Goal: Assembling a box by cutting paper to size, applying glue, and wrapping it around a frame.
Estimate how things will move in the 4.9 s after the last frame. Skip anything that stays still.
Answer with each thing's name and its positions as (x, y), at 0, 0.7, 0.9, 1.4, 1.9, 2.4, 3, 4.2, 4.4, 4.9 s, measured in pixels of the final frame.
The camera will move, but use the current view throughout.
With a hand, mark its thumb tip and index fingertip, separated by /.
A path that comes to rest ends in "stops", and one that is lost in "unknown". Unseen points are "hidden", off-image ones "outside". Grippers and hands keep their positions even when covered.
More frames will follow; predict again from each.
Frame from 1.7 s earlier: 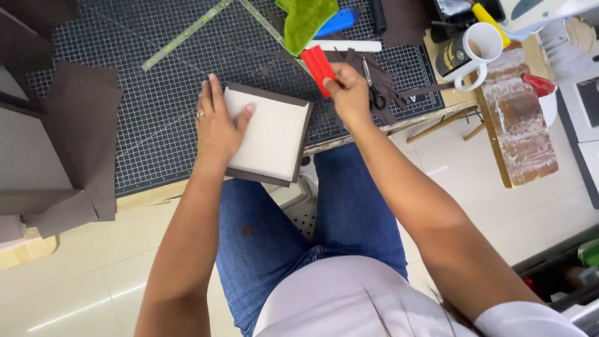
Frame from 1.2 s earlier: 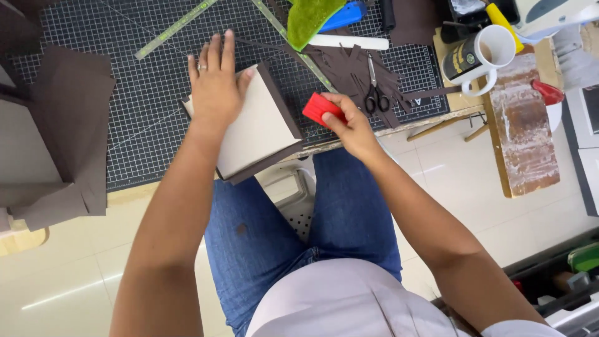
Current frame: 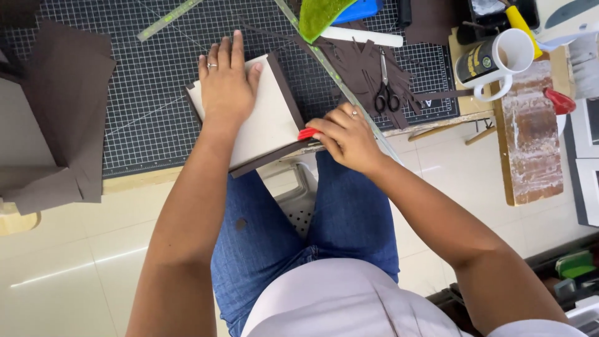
red plastic scraper: (309, 134) (303, 135) (277, 65) (285, 85) (283, 81) (289, 92) (283, 51) (279, 86) (307, 139) (292, 81)
left hand: (257, 63)/(236, 33) (254, 62)/(238, 35) (254, 62)/(239, 38) stops
right hand: (316, 131)/(308, 127) (311, 131)/(304, 129) (283, 67)/(281, 56) (298, 84)/(292, 80) (294, 78)/(289, 76) (302, 88)/(293, 85) (276, 54)/(279, 34) (299, 86)/(281, 83) (326, 135)/(307, 134) (296, 83)/(291, 73)

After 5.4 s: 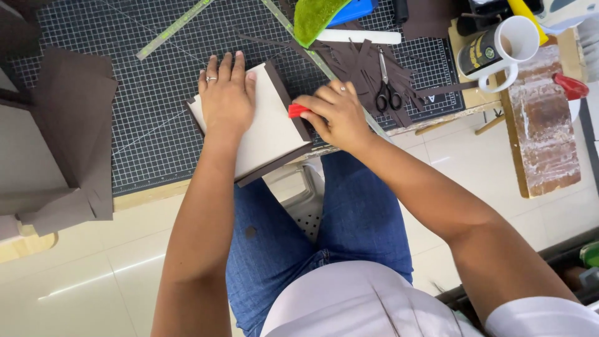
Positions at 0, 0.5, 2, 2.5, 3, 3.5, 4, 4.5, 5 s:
red plastic scraper: (299, 110) (311, 138) (287, 96) (280, 81) (279, 75) (275, 77) (315, 118) (292, 81) (330, 105)
right hand: (302, 111)/(295, 104) (316, 134)/(309, 132) (287, 98)/(282, 95) (286, 79)/(283, 78) (280, 75)/(276, 68) (281, 77)/(279, 71) (317, 124)/(318, 110) (291, 85)/(289, 72) (321, 109)/(326, 101)

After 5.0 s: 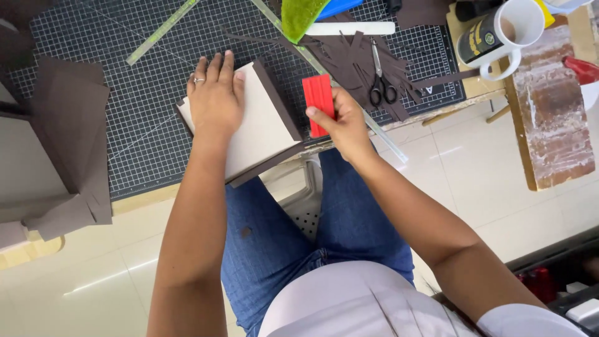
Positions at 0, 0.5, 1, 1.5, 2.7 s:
red plastic scraper: (319, 105) (296, 124) (299, 133) (300, 113) (281, 67)
right hand: (309, 110)/(315, 101) (294, 133)/(296, 129) (300, 141)/(300, 139) (300, 125)/(301, 124) (273, 68)/(288, 70)

